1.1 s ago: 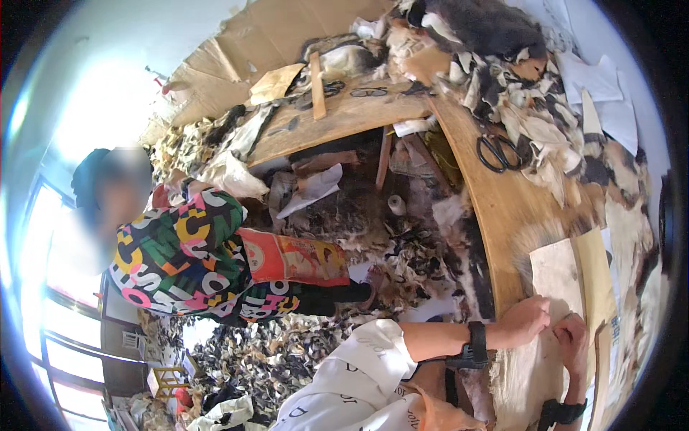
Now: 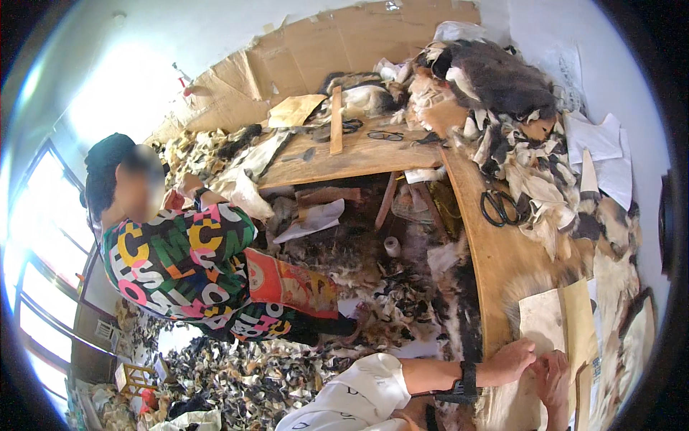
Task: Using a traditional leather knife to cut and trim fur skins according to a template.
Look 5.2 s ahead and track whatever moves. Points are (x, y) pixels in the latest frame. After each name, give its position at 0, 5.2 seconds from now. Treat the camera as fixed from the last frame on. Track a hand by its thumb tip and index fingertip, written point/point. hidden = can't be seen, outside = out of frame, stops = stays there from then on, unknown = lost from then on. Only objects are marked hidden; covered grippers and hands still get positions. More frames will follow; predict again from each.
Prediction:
stitched fur panel: (540, 334) (535, 370)
right hand: (539, 368)/(543, 364) outside/(588, 427)

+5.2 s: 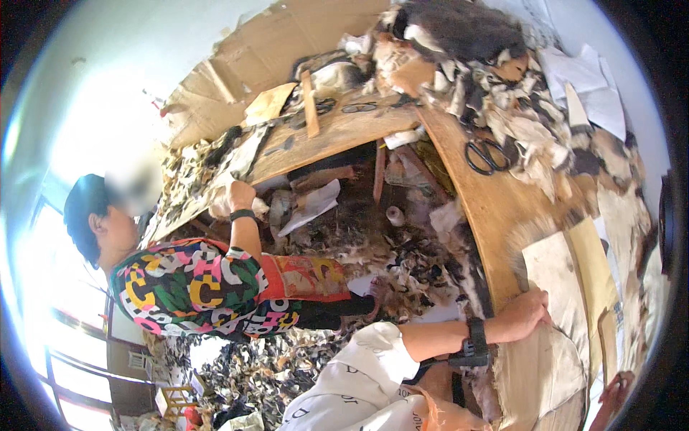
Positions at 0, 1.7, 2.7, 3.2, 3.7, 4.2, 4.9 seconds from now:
stitched fur panel: (554, 323) (548, 336) (550, 327) (547, 327) (550, 329) (558, 323) (558, 323)
needle and thread: hidden (571, 390) (550, 360) (542, 351) (546, 369) hidden hidden
left hand: (541, 324)/(541, 326) (528, 316)/(540, 313) (533, 327)/(544, 322) (539, 320)/(541, 315) (536, 330)/(537, 327) (546, 316)/(543, 316) (552, 348)/(546, 337)
right hand: (616, 388)/(616, 381) (573, 400)/(576, 391) (543, 380)/(548, 375) (543, 364)/(542, 361) (544, 384)/(545, 378) (564, 387)/(567, 387) (576, 411)/(575, 411)

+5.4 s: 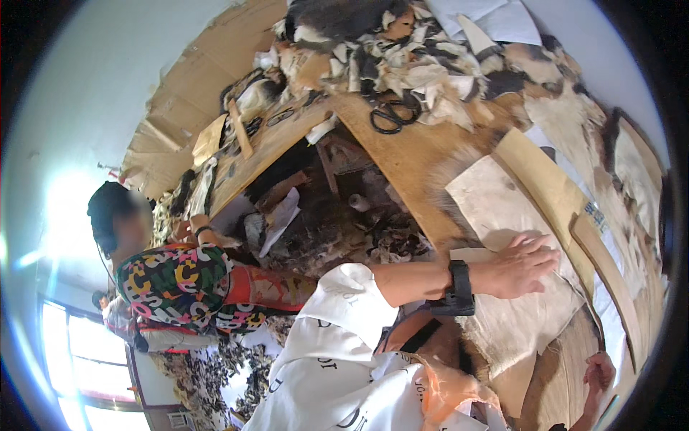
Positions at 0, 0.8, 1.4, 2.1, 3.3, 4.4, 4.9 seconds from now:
silver leather knife: hidden hidden hidden (632, 304) (624, 339) (620, 322) (625, 292)
flat wooden slat: (619, 286) (619, 286) (619, 286) (612, 287) (599, 293) (598, 301) (597, 298)
white template with yellow backing: (554, 199) (554, 199) (570, 258) (568, 246) (543, 235) (598, 254) (598, 254)
stitched fur panel: (522, 259) (520, 275) stops
left hand: (539, 291)/(552, 266) (548, 161)/(545, 156) (542, 196)/(559, 170) (559, 211)/(576, 178) (469, 231)/(453, 199) (548, 269)/(564, 242) (555, 273)/(569, 244)

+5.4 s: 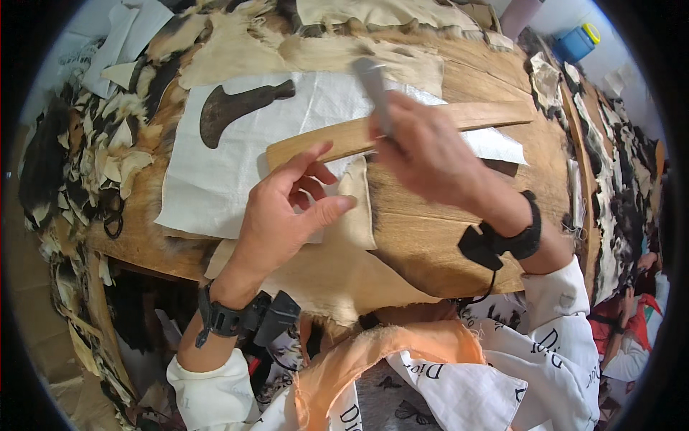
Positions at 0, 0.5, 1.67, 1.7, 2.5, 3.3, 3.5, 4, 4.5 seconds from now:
silver leather knife: (380, 105) (312, 204) (315, 155) (316, 154) (319, 155) (330, 142) (322, 157) (317, 167) (305, 190)
stitched fur panel: (328, 264) (328, 264) (339, 242) (339, 242) (335, 242) stops
left hand: (345, 207)/(327, 154) (345, 221)/(341, 210) (340, 166)/(341, 173) (341, 165)/(342, 173) (349, 169)/(347, 170) (358, 154)/(356, 158) (351, 168)/(346, 172) (344, 176)/(338, 182) (331, 199)/(322, 208)
right hand: (380, 144)/(385, 132) (347, 224)/(340, 181) (372, 166)/(376, 163) (373, 165)/(376, 163) (372, 165)/(376, 163) (370, 168)/(375, 165) (373, 166)/(376, 162) (362, 179)/(369, 174) (365, 174)/(374, 170)

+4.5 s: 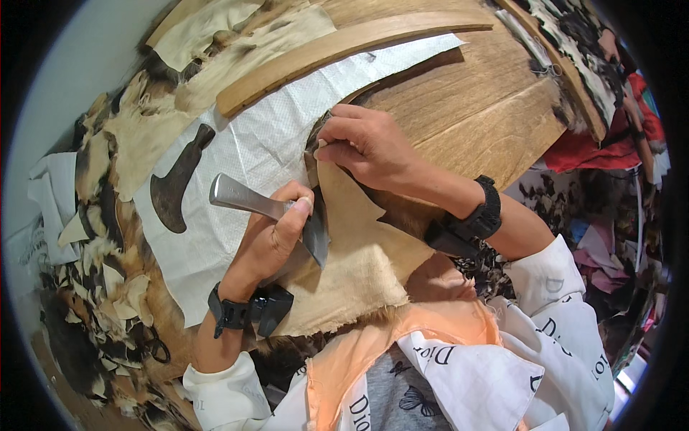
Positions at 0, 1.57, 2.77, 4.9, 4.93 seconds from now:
silver leather knife: (278, 210) (268, 163) (270, 244) (355, 47) (355, 38)
stitched fur panel: (344, 237) (211, 320) stops
trimmed fur offcut: hidden (354, 264) (340, 285) hidden hidden
left hand: (306, 201)/(306, 214) (368, 251)/(357, 227) (347, 291)/(337, 277) (237, 323)/(228, 288) (232, 322)/(225, 288)
right hand: (321, 155)/(327, 145) (256, 182)/(254, 203) (292, 271)/(282, 270) (371, 60)/(339, 39) (370, 49)/(341, 29)

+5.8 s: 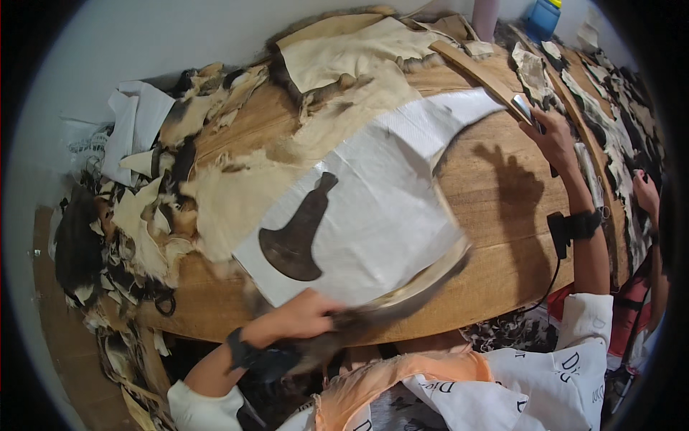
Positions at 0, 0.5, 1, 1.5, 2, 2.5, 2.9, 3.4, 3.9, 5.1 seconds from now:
silver leather knife: (527, 112) (567, 164) (549, 209) (533, 213) (520, 136) (524, 136) (552, 144) (457, 127) (426, 132) (411, 183)
white template with yellow backing: (377, 205) (431, 126) (445, 122) (445, 122) (445, 122) (396, 158) (378, 166) (365, 175) (338, 179) (336, 163)
dark iron leather knife: (299, 234) (427, 180) (454, 181) stops
stitched fur panel: (420, 286) (523, 186) (335, 113) (335, 113) (335, 113) (335, 113) hidden hidden hidden hidden
long ragged cream hide: (285, 172) (350, 203) (371, 212) (393, 210) (408, 256) (401, 259) stops
left hand: (335, 323)/(349, 313) (515, 163)/(511, 155) (302, 86)/(302, 72) (307, 107)/(300, 103) (277, 266)/(268, 270) (286, 139)/(269, 137) (229, 207)/(214, 198) (267, 232)/(262, 207) (240, 222)/(234, 200) (330, 226)/(323, 193)
right hand: (522, 124)/(527, 109) (562, 179)/(566, 163) (541, 213)/(544, 217) (520, 223)/(527, 220) (522, 151)/(526, 138) (521, 154)/(525, 142) (544, 157)/(548, 143) (460, 145)/(450, 122) (427, 145)/(418, 122) (425, 203)/(403, 173)

